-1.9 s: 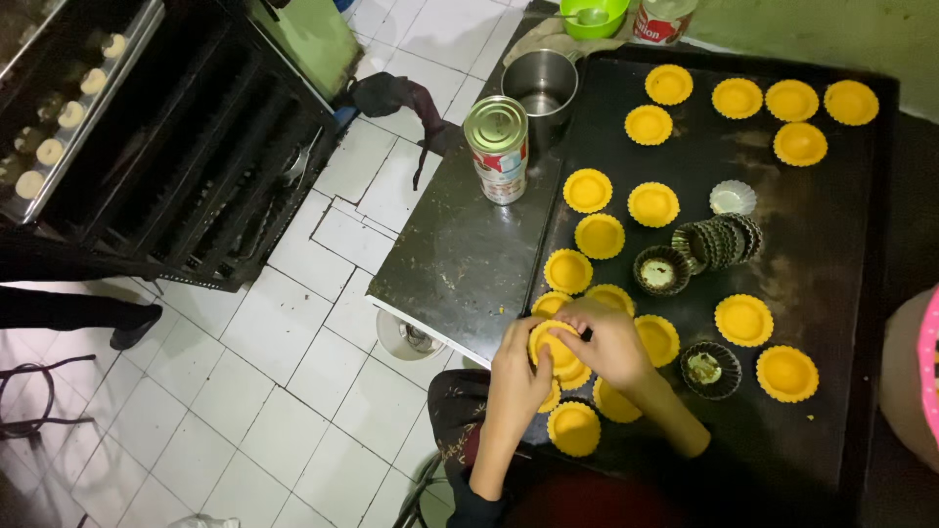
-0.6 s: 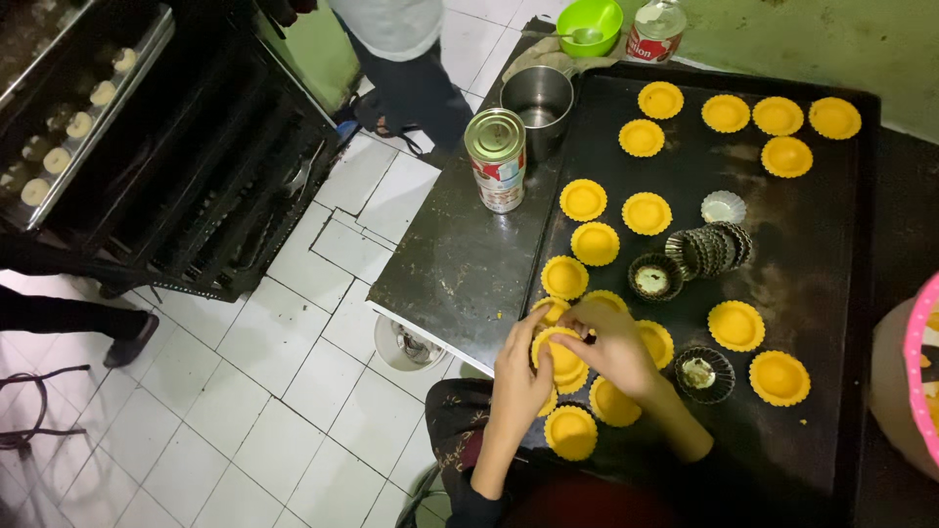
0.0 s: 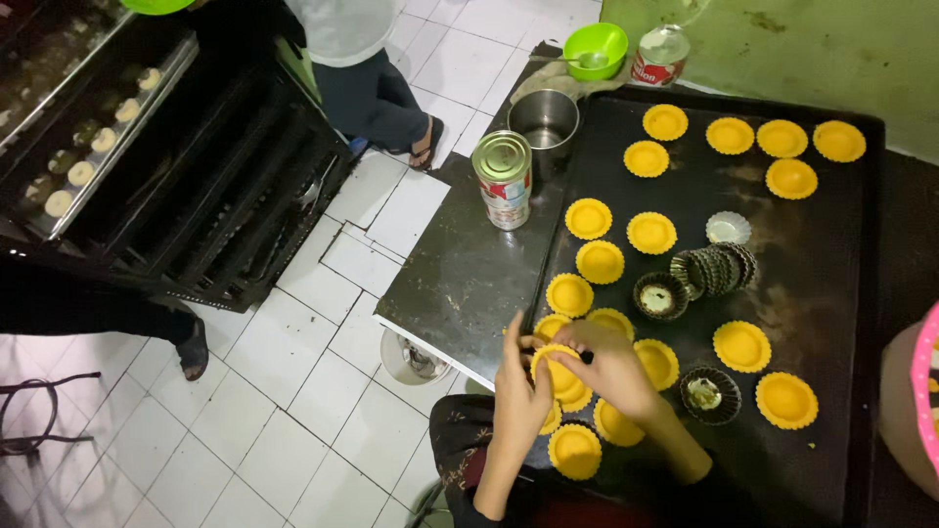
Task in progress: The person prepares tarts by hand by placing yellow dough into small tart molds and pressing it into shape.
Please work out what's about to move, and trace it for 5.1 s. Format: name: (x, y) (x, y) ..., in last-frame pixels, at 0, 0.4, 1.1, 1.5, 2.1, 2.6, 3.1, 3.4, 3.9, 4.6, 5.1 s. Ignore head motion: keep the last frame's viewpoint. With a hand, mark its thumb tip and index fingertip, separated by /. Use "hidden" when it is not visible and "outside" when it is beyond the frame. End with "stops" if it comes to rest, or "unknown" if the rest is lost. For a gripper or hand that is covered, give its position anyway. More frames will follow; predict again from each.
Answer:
fluted tart mold lined with yellow dough: (558, 371) (541, 362) (556, 394) (564, 412) (542, 379) (534, 373) (540, 394) (535, 378) (534, 379) (552, 370) (621, 343)
left hand: (541, 363)/(518, 313) (534, 339)/(543, 330) (561, 388)/(570, 369) (568, 409)/(579, 386) (522, 350)/(536, 355) (511, 344)/(526, 349) (533, 359)/(540, 378) (513, 350)/(533, 348) (511, 344)/(528, 360) (512, 345)/(550, 340) (548, 352)/(572, 327)
right hand: (534, 346)/(559, 338) (538, 380)/(547, 331) (565, 380)/(563, 370) (562, 395)/(557, 386) (590, 346)/(586, 365) (576, 350)/(558, 342) (554, 377)/(550, 369) (577, 348)/(566, 348) (548, 378)/(546, 359) (583, 354)/(573, 339) (611, 369)/(631, 327)

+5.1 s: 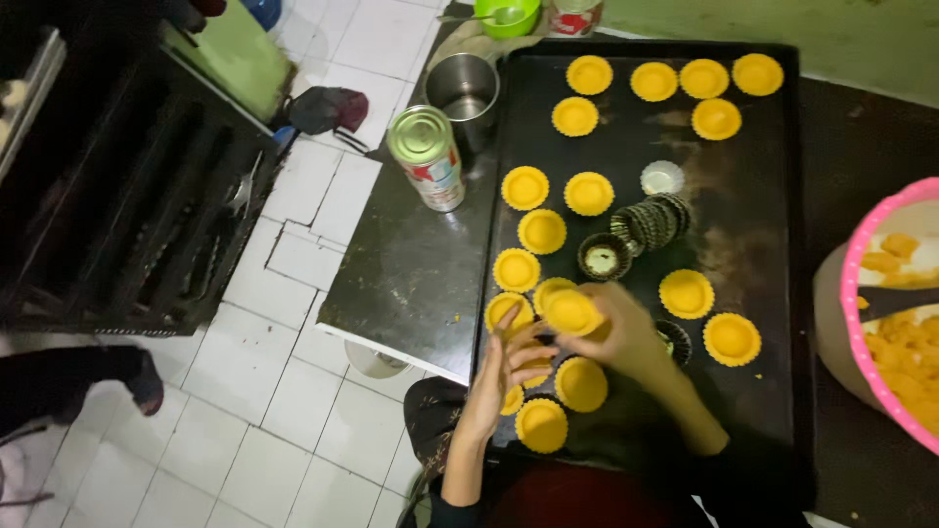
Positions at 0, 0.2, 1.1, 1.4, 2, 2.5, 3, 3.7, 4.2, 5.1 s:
fluted tart mold lined with yellow dough: (571, 311) (642, 295) stops
fluted metal tart mold: (672, 345) (672, 345) (608, 376) (559, 368) (567, 368) (567, 364) (570, 360) (569, 346) (549, 342) (524, 351)
lump of yellow dough: hidden hidden hidden hidden hidden hidden outside (776, 337) (584, 344) (519, 351)
left hand: (493, 337)/(519, 304) (490, 335)/(515, 305) (569, 353)/(593, 344) (548, 340)/(570, 343) (556, 340)/(569, 344) (560, 339)/(570, 338) (560, 338)/(574, 338) (550, 333)/(559, 317) (525, 321)/(542, 310) (493, 335)/(529, 322)
right hand: (564, 339)/(577, 294) (636, 317)/(671, 262) (700, 349)/(691, 323) outside outside outside outside outside (581, 384)/(572, 328) (528, 351)/(529, 315)

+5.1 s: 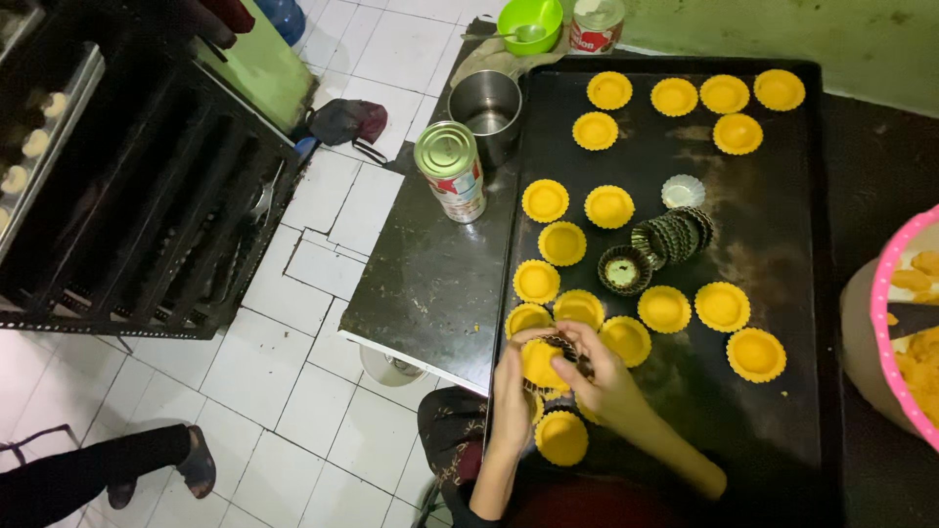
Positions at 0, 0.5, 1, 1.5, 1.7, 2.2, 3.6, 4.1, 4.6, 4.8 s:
fluted metal tart mold: (547, 362) (556, 363) (556, 364) (555, 360) (553, 367) (544, 364) (550, 364) (560, 370) (564, 368) (567, 377)
lump of yellow dough: (543, 362) (553, 363) (556, 364) (555, 360) (553, 367) (544, 364) (550, 364) (560, 370) (564, 368) (567, 377)
left hand: (518, 347)/(554, 333) (528, 348)/(556, 334) (548, 353)/(545, 345) (563, 365)/(542, 337) (535, 357)/(539, 344) (527, 353)/(533, 346) (553, 357)/(530, 332) (547, 354)/(547, 333) (543, 362)/(540, 346) (545, 366)/(549, 351)
right hand: (552, 363)/(552, 327) (551, 374)/(552, 342) (565, 350)/(587, 371) (563, 348)/(569, 358) (553, 356)/(546, 329) (543, 359)/(543, 338) (557, 346)/(565, 342) (561, 353)/(572, 353) (564, 351)/(569, 339) (555, 361)/(564, 351)

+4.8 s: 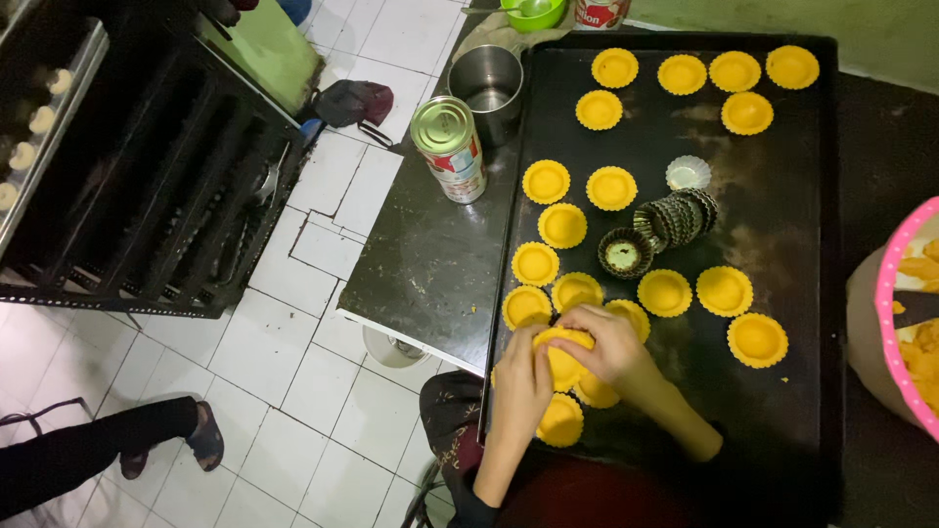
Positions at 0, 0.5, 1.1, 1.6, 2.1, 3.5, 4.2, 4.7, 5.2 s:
fluted metal tart mold: (563, 358) (563, 351) (565, 353) (567, 356) (535, 351) (569, 369) (541, 361) (542, 361) (531, 364)
lump of yellow dough: (563, 358) (563, 351) (565, 353) (567, 356) (535, 351) (569, 369) (541, 361) (542, 361) (531, 364)
left hand: (540, 346)/(546, 332) (542, 345)/(549, 314) (547, 338)/(541, 304) (553, 347)/(546, 303) (530, 336)/(534, 324) (565, 368)/(577, 338) (523, 324)/(548, 327) (520, 330)/(548, 322) (511, 331)/(534, 333)
right hand: (551, 342)/(562, 332) (558, 330)/(570, 327) (558, 330)/(570, 322) (558, 334)/(581, 330) (543, 362)/(546, 299) (594, 327)/(567, 316) (550, 368)/(556, 338) (598, 304)/(576, 325) (539, 373)/(549, 351)

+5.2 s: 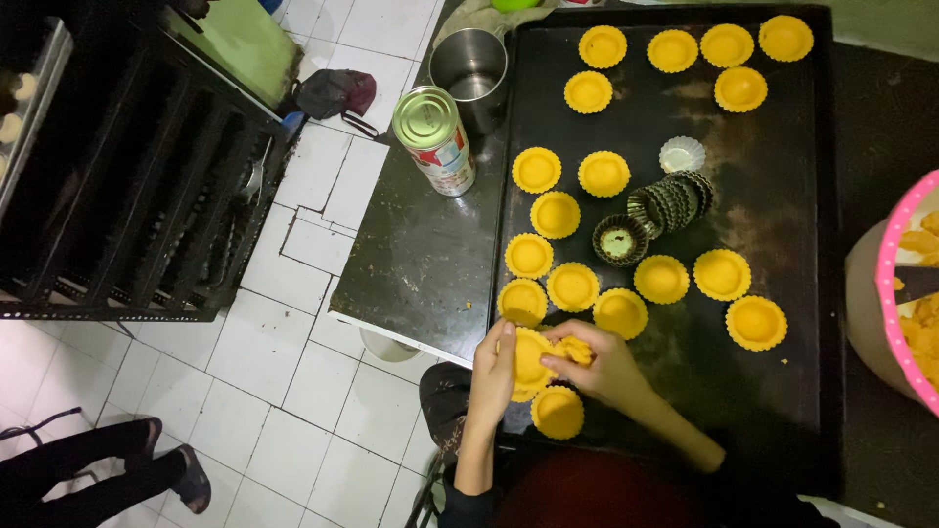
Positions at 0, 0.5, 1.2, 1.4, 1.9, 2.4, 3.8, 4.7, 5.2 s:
fluted metal tart mold: (528, 359) (531, 352) (537, 355) (536, 352) (678, 402) (695, 408) stops
fluted metal tart mold: (619, 241) (619, 241) (619, 241) (619, 241) (619, 241) (605, 242) (551, 331) (557, 345) (546, 350)
lump of yellow dough: (528, 359) (531, 352) (537, 355) (536, 352) (678, 402) (695, 408) stops
left hand: (506, 328)/(529, 328) (498, 323)/(518, 324) (504, 325)/(526, 325) (528, 334)/(527, 323) (684, 426)/(704, 380) (611, 354)/(622, 337) (538, 309)/(549, 299) (557, 327)/(565, 319) (545, 336)/(549, 318)
right hand: (536, 370)/(545, 347) (571, 306)/(564, 313) (571, 303)/(560, 321) (611, 288)/(596, 305) (650, 255)/(640, 241) (604, 263)/(612, 253) outside outside outside

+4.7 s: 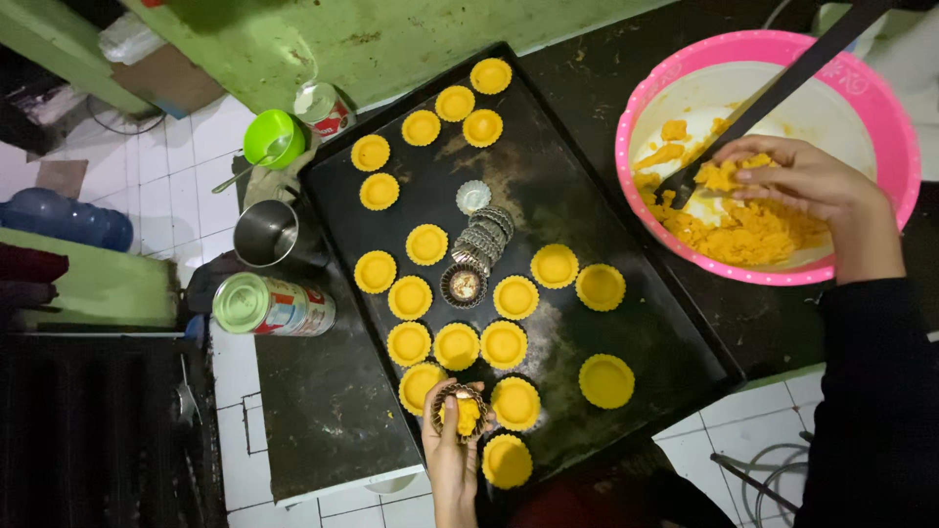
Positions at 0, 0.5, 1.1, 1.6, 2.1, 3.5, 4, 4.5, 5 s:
fluted metal tart mold: (459, 412) (453, 423) (453, 409) (456, 422) (438, 432) (394, 452) (406, 451) (421, 462) (420, 454)
lump of yellow dough: (729, 173) (763, 168) (478, 379) (461, 417) (440, 427) (400, 446) (412, 446) (426, 456) (425, 449)
left hand: (450, 397)/(456, 383) (445, 412)/(446, 390) (421, 407)/(442, 368) (449, 411)/(446, 382) (391, 437)/(424, 397) (380, 445)/(381, 421) (399, 443)/(391, 420) (410, 455)/(401, 438) (426, 446)/(407, 432)
right hand: (740, 176)/(716, 161) (747, 141)/(741, 149) (481, 397)/(456, 381) (491, 407)/(474, 411) (437, 443)/(429, 392) (388, 427)/(420, 437) (410, 428)/(423, 418) (426, 431)/(435, 421) (423, 430)/(442, 425)

